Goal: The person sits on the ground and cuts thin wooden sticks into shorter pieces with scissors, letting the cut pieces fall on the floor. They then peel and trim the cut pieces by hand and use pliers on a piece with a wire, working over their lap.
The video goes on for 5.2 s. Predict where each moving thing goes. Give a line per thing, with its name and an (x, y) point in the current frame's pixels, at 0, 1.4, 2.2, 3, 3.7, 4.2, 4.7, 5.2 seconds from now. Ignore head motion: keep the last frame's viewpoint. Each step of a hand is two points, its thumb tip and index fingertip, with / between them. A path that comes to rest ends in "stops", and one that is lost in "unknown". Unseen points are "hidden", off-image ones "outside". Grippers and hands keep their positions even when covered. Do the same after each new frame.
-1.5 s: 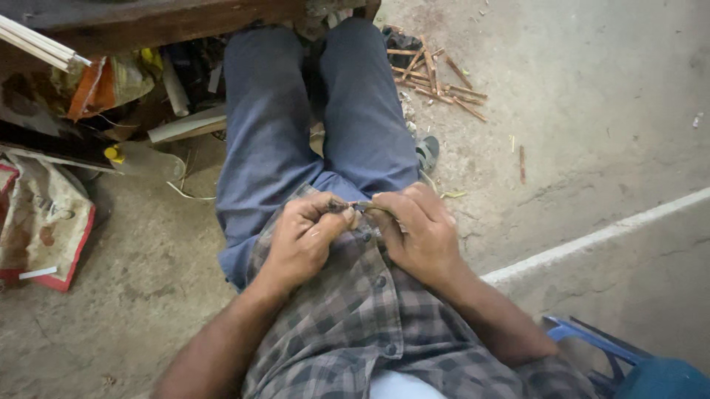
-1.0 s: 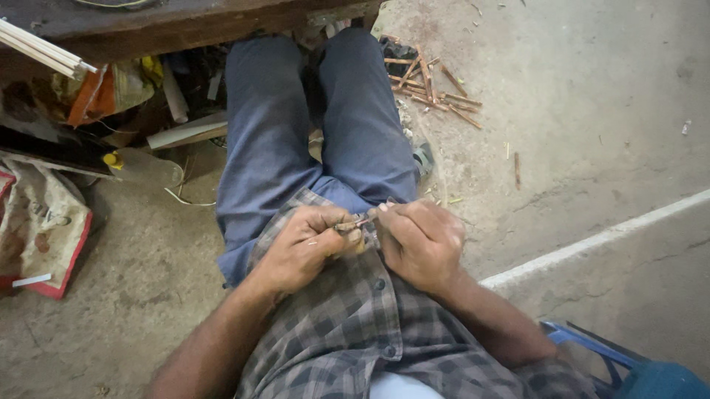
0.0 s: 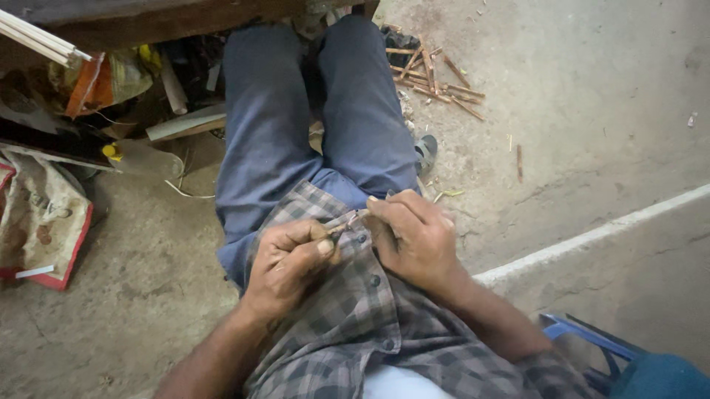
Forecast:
cream-sheathed electrical cable piece: (357, 217) (407, 171) (379, 181) (375, 176) (363, 182) (362, 196) (377, 217) (410, 186)
left hand: (322, 245)/(327, 261) (90, 265)/(77, 258) (345, 169)/(365, 149) (350, 167)/(348, 166) (366, 183)/(354, 173) (358, 195)/(354, 189) (353, 200)/(358, 186) (159, 216)/(150, 210)
right hand: (378, 210)/(379, 203) (402, 184)/(406, 169) (399, 203)/(383, 190) (388, 195)/(390, 169) (363, 203)/(353, 188) (365, 194)/(365, 203) (368, 185)/(363, 193) (416, 162)/(409, 161)

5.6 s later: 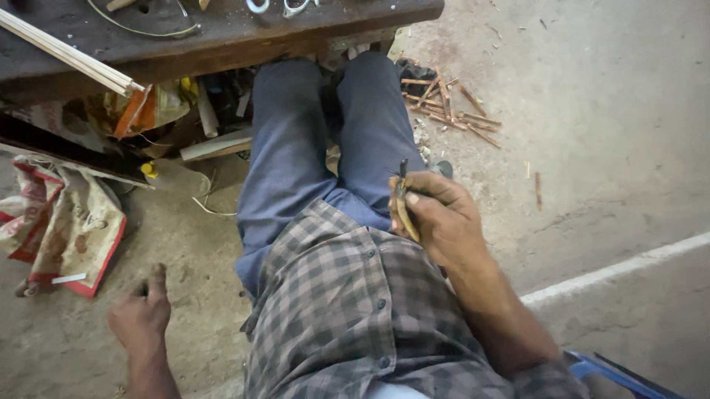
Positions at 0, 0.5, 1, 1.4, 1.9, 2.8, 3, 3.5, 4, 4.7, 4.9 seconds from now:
cream-sheathed electrical cable piece: (404, 213) (344, 221) (345, 229) (344, 222) (376, 249) (395, 244) (401, 243) (412, 236) (405, 249) (392, 295) (392, 260)
left hand: (160, 272)/(154, 284) (301, 247)/(301, 231) (319, 230)/(334, 223) (329, 236)/(339, 220) (341, 237)/(356, 222) (325, 282)/(340, 284) (332, 306)/(347, 315) (367, 351)/(386, 349) (348, 382)/(364, 384) outside (353, 385)/(373, 380)
right hand: (411, 199)/(397, 185) (358, 226)/(353, 214) (349, 238)/(352, 221) (349, 226)/(346, 208) (392, 209)/(383, 204) (415, 288)/(416, 292) (413, 315)/(409, 322) (429, 294)/(415, 295) (406, 330)/(395, 337) (418, 398)/(409, 398) (428, 364)/(402, 344)

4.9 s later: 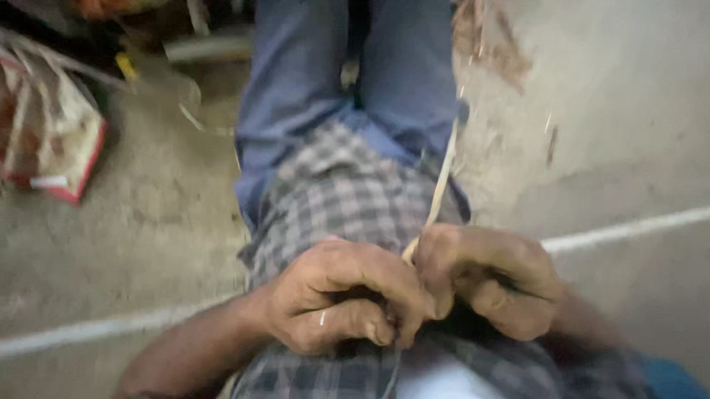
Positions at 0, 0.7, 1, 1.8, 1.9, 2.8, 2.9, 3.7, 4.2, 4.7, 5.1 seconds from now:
cream-sheathed electrical cable piece: (439, 194) (469, 192) (481, 190) (445, 264) (445, 267) (400, 222) (396, 214) (387, 162) (357, 134) (349, 152) (352, 158)
left hand: (381, 326)/(401, 322) (357, 276)/(371, 275) (363, 274)/(380, 284) outside outside (276, 237)/(286, 244) (292, 211)/(312, 208) (289, 124)/(312, 115) (258, 117)/(248, 91) (243, 131)/(249, 123) (252, 133)/(261, 125)
right hand: (467, 312)/(440, 288) (435, 294)/(425, 295) (434, 290)/(425, 295) outside outside outside outside (442, 53)/(446, 35) outside outside outside

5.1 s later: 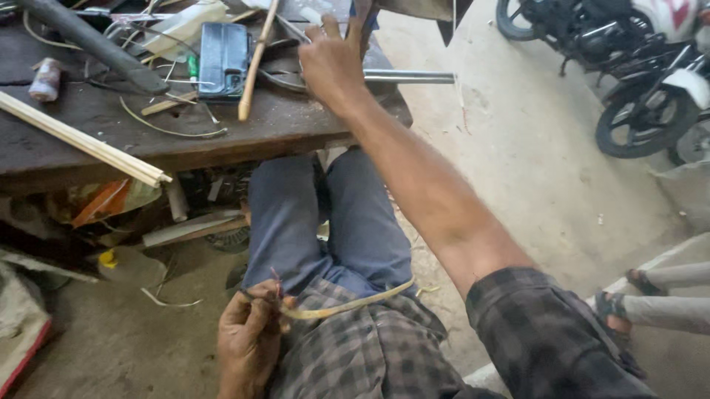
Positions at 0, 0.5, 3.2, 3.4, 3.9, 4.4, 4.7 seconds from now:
cream-sheathed electrical cable piece: (344, 307) (323, 317) hidden (376, 282) (415, 292) (430, 302) (429, 302)
metal pliers: hidden hidden (448, 248) (422, 264) (436, 254) (443, 275) (450, 307)
large silver scissors: (297, 33) (314, 117) stops
left hand: (258, 303)/(266, 295) (248, 305)/(254, 296) (304, 228)/(310, 232) (328, 248)/(338, 251) (374, 261)/(382, 257) (392, 291)/(404, 292) (398, 358)/(398, 364)
right hand: (301, 68)/(302, 66) (273, 82)/(270, 87) (439, 274)/(435, 248) (427, 300)/(438, 275) (440, 287)/(446, 259) (444, 287)/(454, 247) (453, 281)/(461, 265)

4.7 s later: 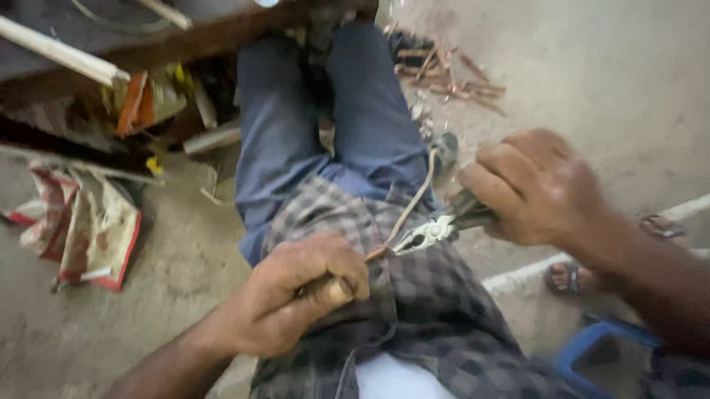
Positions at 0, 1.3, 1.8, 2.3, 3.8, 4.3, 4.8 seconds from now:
cream-sheathed electrical cable piece: (402, 222) hidden hidden (405, 212) (370, 224) (384, 212) (395, 204)
metal pliers: (449, 224) (418, 238) (415, 226) (416, 219) (412, 202) (423, 195) (432, 199)
right hand: (460, 191)/(467, 170) (432, 249)/(443, 211) (432, 236)/(447, 196) (421, 225)/(439, 190) (403, 218)/(434, 178) (405, 214)/(424, 176) (433, 192)/(439, 172)

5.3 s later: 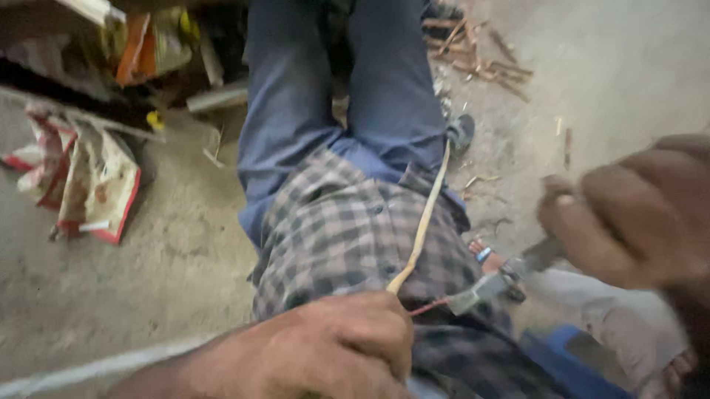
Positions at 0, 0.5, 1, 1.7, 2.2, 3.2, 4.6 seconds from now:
cream-sheathed electrical cable piece: (418, 244) (404, 265) (424, 284) (425, 204) (453, 229) (414, 253) (453, 176)
metal pliers: (519, 268) (547, 303) (611, 317) (493, 227) (478, 227) (565, 256) (492, 205)
left hand: outside outside outside (342, 230)/(377, 167) (340, 332)/(398, 320) outside (345, 184)/(390, 145)
right hand: (527, 221)/(542, 216) (519, 267)/(529, 260) (543, 280)/(557, 268) (482, 219)/(502, 197) (458, 230)/(476, 201) (551, 222)/(593, 189) (470, 215)/(490, 177)

